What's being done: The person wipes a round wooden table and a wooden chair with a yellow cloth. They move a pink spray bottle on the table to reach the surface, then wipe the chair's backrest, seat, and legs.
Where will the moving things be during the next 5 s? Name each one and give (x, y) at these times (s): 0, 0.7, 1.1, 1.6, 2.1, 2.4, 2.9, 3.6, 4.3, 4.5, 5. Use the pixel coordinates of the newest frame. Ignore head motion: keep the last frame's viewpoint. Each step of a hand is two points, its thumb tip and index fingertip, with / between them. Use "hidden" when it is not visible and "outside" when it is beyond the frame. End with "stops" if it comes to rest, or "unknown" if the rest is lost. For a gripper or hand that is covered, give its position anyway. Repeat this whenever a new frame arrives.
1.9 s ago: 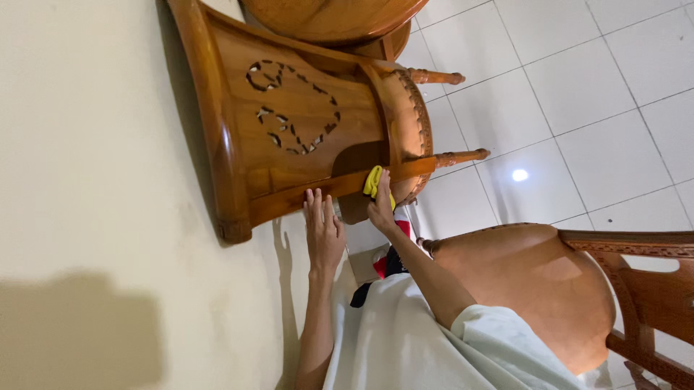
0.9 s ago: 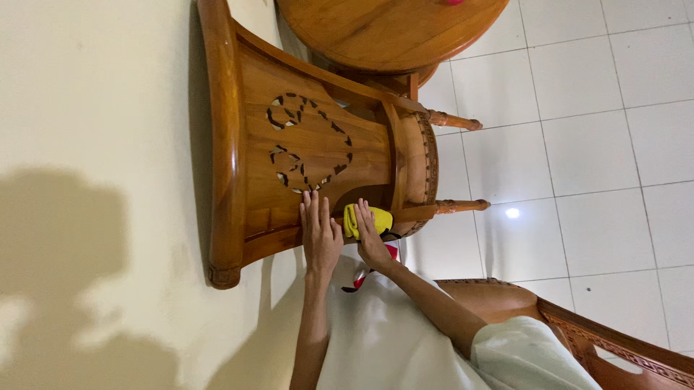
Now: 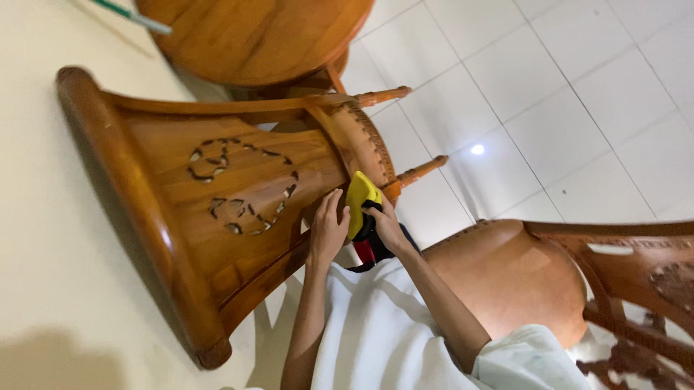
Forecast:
yellow cloth with black trim: (361, 203) (383, 178) (418, 125) (448, 82) (432, 87) (413, 96) (371, 75) (366, 74) (352, 69) (367, 65) (373, 70)
left hand: (346, 207)/(339, 188) (378, 178)/(369, 161) (413, 126)/(394, 121) (458, 126)/(442, 132) (473, 112)/(453, 121) (453, 118)/(434, 128) (409, 115)/(397, 127) (383, 112)/(384, 124) (392, 113)/(395, 124) stops
right hand: (365, 208)/(362, 189) (391, 175)/(388, 161) (423, 119)/(411, 113) (448, 80)/(430, 76) (444, 98)/(435, 109) (428, 104)/(424, 117) (385, 90)/(372, 91) (379, 101)/(363, 92) (357, 93)/(346, 88) (377, 90)/(368, 83) (389, 95)/(374, 92)

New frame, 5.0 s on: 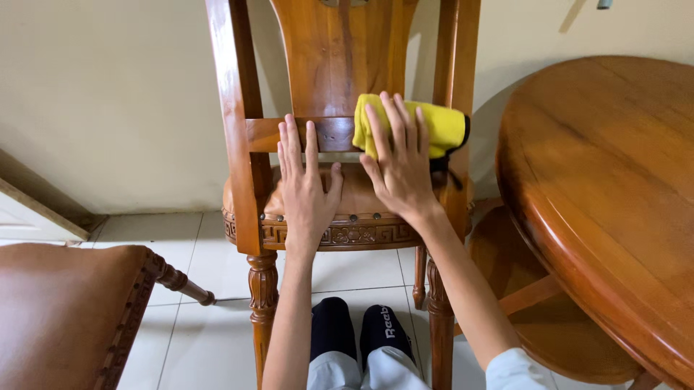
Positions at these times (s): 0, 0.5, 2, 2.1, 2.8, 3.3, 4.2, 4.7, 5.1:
yellow cloth with black trim: (411, 128) (354, 109) (246, 93) (252, 104) (260, 89) (259, 79) (312, 100) (335, 124) (347, 134)
left hand: (335, 164)/(307, 122) (283, 164)/(258, 125) (241, 174)/(213, 151) (241, 174)/(216, 154) (247, 172)/(216, 152) (240, 170)/(217, 153) (238, 169)/(218, 150) (241, 173)/(220, 153) (274, 173)/(248, 138)
right hand: (361, 156)/(370, 105) (297, 132)/(298, 88) (214, 135)/(195, 106) (225, 144)/(201, 119) (225, 118)/(204, 92) (225, 100)/(202, 72) (267, 131)/(250, 85) (286, 152)/(279, 105) (298, 159)/(297, 114)

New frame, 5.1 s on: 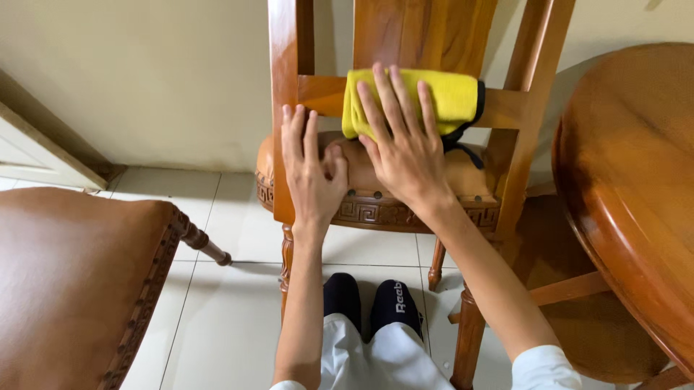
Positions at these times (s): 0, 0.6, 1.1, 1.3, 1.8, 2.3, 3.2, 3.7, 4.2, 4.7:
yellow cloth with black trim: (413, 104) (459, 95) (473, 80) (476, 72) (485, 81) (491, 79) (485, 102) (478, 112) (490, 85) (490, 78)
left hand: (333, 146)/(311, 108) (374, 147)/(360, 97) (396, 99)/(384, 54) (397, 86)/(388, 40) (398, 94)/(390, 45) (396, 95)/(389, 46) (380, 103)/(368, 61) (403, 137)/(389, 87) (396, 136)/(388, 89) (392, 135)/(386, 88)
right hand: (357, 132)/(364, 82) (405, 114)/(419, 65) (428, 90)/(445, 44) (433, 83)/(453, 35) (444, 88)/(465, 40) (457, 85)/(470, 39) (458, 105)/(484, 62) (455, 118)/(488, 78) (485, 77)/(519, 44) (492, 52)/(517, 24)

